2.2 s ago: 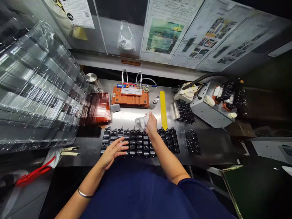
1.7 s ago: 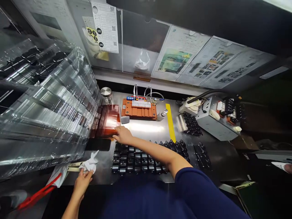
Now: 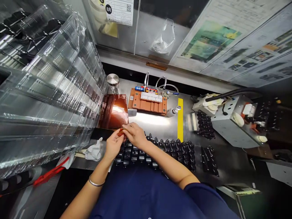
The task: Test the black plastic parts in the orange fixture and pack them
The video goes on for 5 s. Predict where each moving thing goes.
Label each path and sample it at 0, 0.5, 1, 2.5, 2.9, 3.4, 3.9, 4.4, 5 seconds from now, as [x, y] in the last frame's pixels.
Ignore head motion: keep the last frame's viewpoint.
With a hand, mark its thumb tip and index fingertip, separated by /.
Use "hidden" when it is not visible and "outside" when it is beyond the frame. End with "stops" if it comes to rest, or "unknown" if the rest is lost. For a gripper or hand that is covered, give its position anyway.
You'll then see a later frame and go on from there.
amber film strip: [120, 132] [121, 140] [120, 146] [120, 148] [124, 145] [135, 140] [176, 124] [176, 119] [165, 110]
clear film backing: hidden hidden hidden hidden hidden [115, 141] [108, 122] hidden hidden
left hand: [125, 135]/[122, 128] [126, 143]/[127, 137] [125, 146]/[129, 141] [121, 147]/[129, 149] [123, 148]/[125, 145] [132, 146]/[129, 141] [108, 123]/[107, 125] [176, 95]/[177, 95] [176, 96]/[177, 98]
right hand: [125, 130]/[122, 126] [124, 142]/[120, 140] [125, 147]/[120, 146] [127, 149]/[126, 153] [129, 142]/[130, 145] [140, 138]/[138, 139] [184, 127]/[180, 128] [175, 122]/[173, 123] [170, 114]/[166, 115]

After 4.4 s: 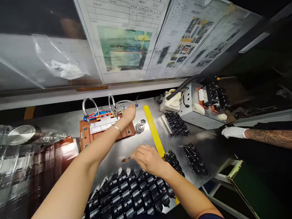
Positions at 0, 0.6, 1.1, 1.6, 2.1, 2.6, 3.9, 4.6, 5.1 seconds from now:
amber film strip: [127, 159] [103, 157] [111, 161] [103, 131] [103, 126] [103, 126] [98, 131] hidden hidden
black plastic part: hidden hidden hidden hidden hidden hidden [107, 145] [105, 127] [105, 127]
blue valve lever: [136, 106] [137, 109] [134, 110] [132, 112] [132, 112] [132, 112] [132, 112] [132, 111] [133, 107]
left hand: [131, 110]/[134, 109] [134, 110]/[137, 110] [133, 115]/[136, 116] [90, 136]/[89, 139] [92, 129]/[87, 133] [94, 129]/[87, 133] [94, 160]/[94, 154] [101, 136]/[102, 132] [95, 136]/[88, 132]
right hand: [132, 156]/[131, 157] [118, 154]/[116, 156] [121, 158]/[118, 159] [118, 126]/[120, 127] [118, 122]/[120, 124] [119, 122]/[121, 124] [119, 149]/[116, 143] [132, 113]/[132, 114] unknown

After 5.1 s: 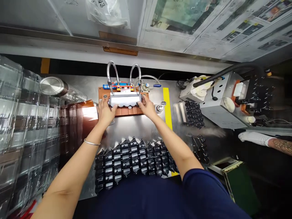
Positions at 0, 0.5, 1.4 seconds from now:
black plastic part: [125, 100] [130, 151] hidden
left hand: [116, 107]/[109, 101] [112, 168]/[113, 166] unknown

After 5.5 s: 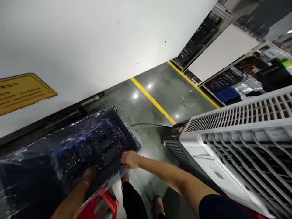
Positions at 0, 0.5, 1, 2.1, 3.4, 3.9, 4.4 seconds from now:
clear tray of black parts: [94, 149] [110, 135] hidden hidden hidden hidden hidden
right hand: [121, 170]/[122, 164] [128, 169]/[126, 171] outside unknown

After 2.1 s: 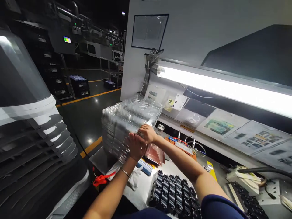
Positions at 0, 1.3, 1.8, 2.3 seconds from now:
empty clear plastic tray: [132, 113] [124, 67] [131, 107] [144, 111]
left hand: [145, 142]/[136, 135] [145, 145]/[138, 134] [135, 141]/[128, 132] [139, 137]/[139, 128]
right hand: [135, 136]/[140, 136] [139, 72]/[135, 78] [140, 133]/[143, 133] [156, 141]/[159, 135]

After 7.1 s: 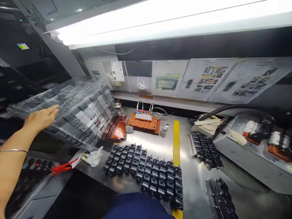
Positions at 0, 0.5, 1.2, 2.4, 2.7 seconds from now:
empty clear plastic tray: [84, 104] [60, 100] [83, 93] stops

